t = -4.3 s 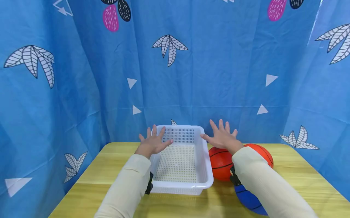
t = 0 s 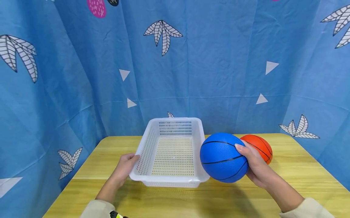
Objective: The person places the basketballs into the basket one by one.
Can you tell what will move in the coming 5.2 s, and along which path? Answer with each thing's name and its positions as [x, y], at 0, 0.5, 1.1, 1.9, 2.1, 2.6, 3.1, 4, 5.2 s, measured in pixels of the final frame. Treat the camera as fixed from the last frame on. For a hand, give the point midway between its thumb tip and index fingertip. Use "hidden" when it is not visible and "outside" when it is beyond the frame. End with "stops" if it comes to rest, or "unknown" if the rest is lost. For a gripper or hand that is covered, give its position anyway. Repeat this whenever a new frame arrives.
blue basketball: [225, 157] [201, 149] [185, 156] [181, 161] [181, 161] [183, 157] stops
orange basketball: [256, 150] [256, 150] [256, 150] [256, 150] [256, 150] [256, 150] [256, 150] [253, 151] [252, 144]
right hand: [233, 141] [209, 133] [187, 143] [179, 153] [180, 154] [203, 139] [232, 135] [252, 141] [253, 134]

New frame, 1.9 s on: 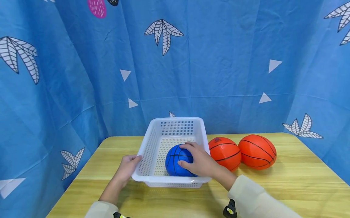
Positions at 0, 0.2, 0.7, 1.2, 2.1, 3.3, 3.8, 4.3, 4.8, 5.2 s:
orange basketball: [258, 151] [258, 151] [258, 151] [258, 151] [256, 151] [255, 143] [242, 123] [210, 119] [195, 122] [189, 122]
right hand: [180, 153] [181, 154] [205, 139] [234, 134] [254, 140] [255, 133] [241, 115] [211, 112] [194, 113] [187, 115]

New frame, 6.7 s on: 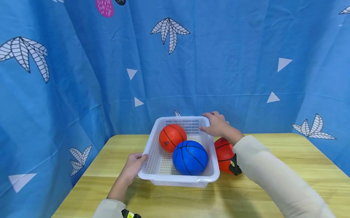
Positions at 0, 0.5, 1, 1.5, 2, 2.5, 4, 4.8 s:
orange basketball: [226, 156] [226, 156] [226, 156] [232, 154] [234, 152] [235, 136] [162, 140] [160, 142]
right hand: [203, 122] [220, 129] [224, 141] [223, 143] [226, 141] [230, 126] [157, 132] [153, 136]

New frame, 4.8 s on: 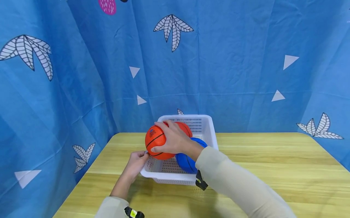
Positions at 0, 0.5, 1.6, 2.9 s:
right hand: [155, 135] [156, 135] [161, 134] [167, 135]

